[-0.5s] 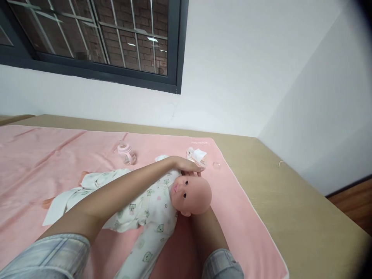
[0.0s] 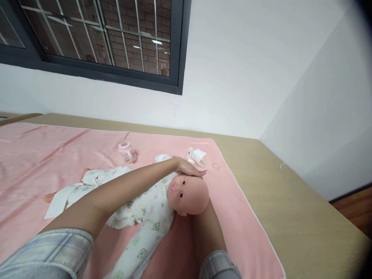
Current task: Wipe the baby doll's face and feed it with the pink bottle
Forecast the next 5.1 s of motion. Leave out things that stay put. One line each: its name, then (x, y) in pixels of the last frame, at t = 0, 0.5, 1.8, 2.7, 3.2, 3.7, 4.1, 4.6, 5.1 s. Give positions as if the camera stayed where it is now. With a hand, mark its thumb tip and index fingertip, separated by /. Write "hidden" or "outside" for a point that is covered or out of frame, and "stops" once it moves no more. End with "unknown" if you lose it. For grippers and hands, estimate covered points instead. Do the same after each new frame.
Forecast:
white tissue: (199, 155) (199, 155) (201, 149) (158, 173) (159, 183) (156, 181) (160, 178) (171, 192) (174, 192)
right hand: (187, 158)/(183, 155) (215, 153)/(209, 150) (209, 152)/(206, 150) (167, 180)/(162, 161) (167, 179)/(161, 165) (164, 176)/(159, 158) (181, 167)/(182, 148) (194, 169)/(193, 167) (197, 167)/(197, 165)

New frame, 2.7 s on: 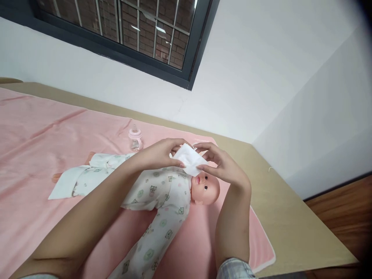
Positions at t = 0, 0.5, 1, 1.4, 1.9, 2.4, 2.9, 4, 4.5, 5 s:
white tissue: (189, 159) (190, 168) (188, 166) (187, 165) (192, 179) (193, 180) (194, 175) (198, 168) (201, 174) (200, 172)
left hand: (186, 167)/(193, 152) (191, 173)/(188, 167) (195, 169)/(195, 168) (193, 165)/(185, 166) (194, 178)/(187, 177) (192, 180)/(191, 182) (192, 176)/(192, 178) (190, 170)/(200, 174) (191, 175)/(202, 181) (190, 173)/(201, 179)
right hand: (199, 166)/(193, 148) (200, 165)/(193, 152) (195, 162)/(191, 145) (208, 156)/(208, 140) (202, 162)/(201, 160) (203, 161)/(203, 159) stops

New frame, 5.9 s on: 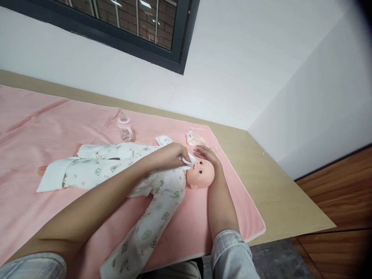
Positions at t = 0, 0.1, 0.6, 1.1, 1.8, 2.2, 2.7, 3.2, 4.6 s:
white tissue: (188, 160) (188, 160) (190, 160) (189, 159) (191, 155) (194, 159) (194, 158) (189, 144) (201, 137)
left hand: (189, 165)/(191, 168) (190, 166)/(191, 169) (189, 166)/(191, 168) (188, 164)/(190, 164) (190, 159)/(193, 161) (187, 161)/(196, 166) (189, 160)/(196, 165) (183, 150)/(190, 152) (151, 125)/(151, 126)
right hand: (199, 148)/(198, 146) (199, 148)/(198, 147) (198, 148)/(198, 146) (199, 148)/(198, 147) (199, 149)/(198, 146) (199, 149)/(198, 146) (199, 148)/(198, 146) (199, 141)/(196, 139) (206, 139)/(204, 132)

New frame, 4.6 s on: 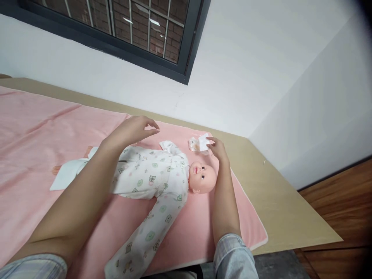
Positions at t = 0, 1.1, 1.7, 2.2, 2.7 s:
pink baby bottle: hidden (132, 132) (132, 133) (134, 131) (163, 126)
clear bottle cap: hidden (216, 156) (216, 155) (217, 155) (219, 136)
left hand: (159, 131)/(158, 131) (137, 128)/(124, 113) (137, 139)/(132, 125) (140, 133)/(132, 121) (166, 130)/(166, 115)
right hand: (208, 145)/(206, 138) (219, 154)/(220, 150) (213, 158)/(221, 151) (213, 155)/(223, 152) (215, 137)/(221, 131)

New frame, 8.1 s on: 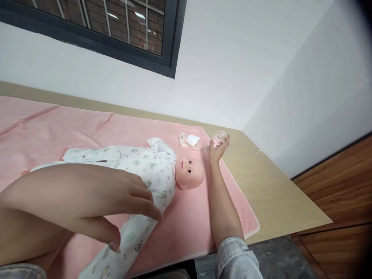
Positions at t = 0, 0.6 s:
pink baby bottle: (215, 143) (193, 131)
clear bottle cap: (220, 136) (205, 115)
left hand: (152, 225)/(170, 178) (170, 145)/(171, 116)
right hand: (213, 141)/(228, 135) (194, 126)/(212, 111)

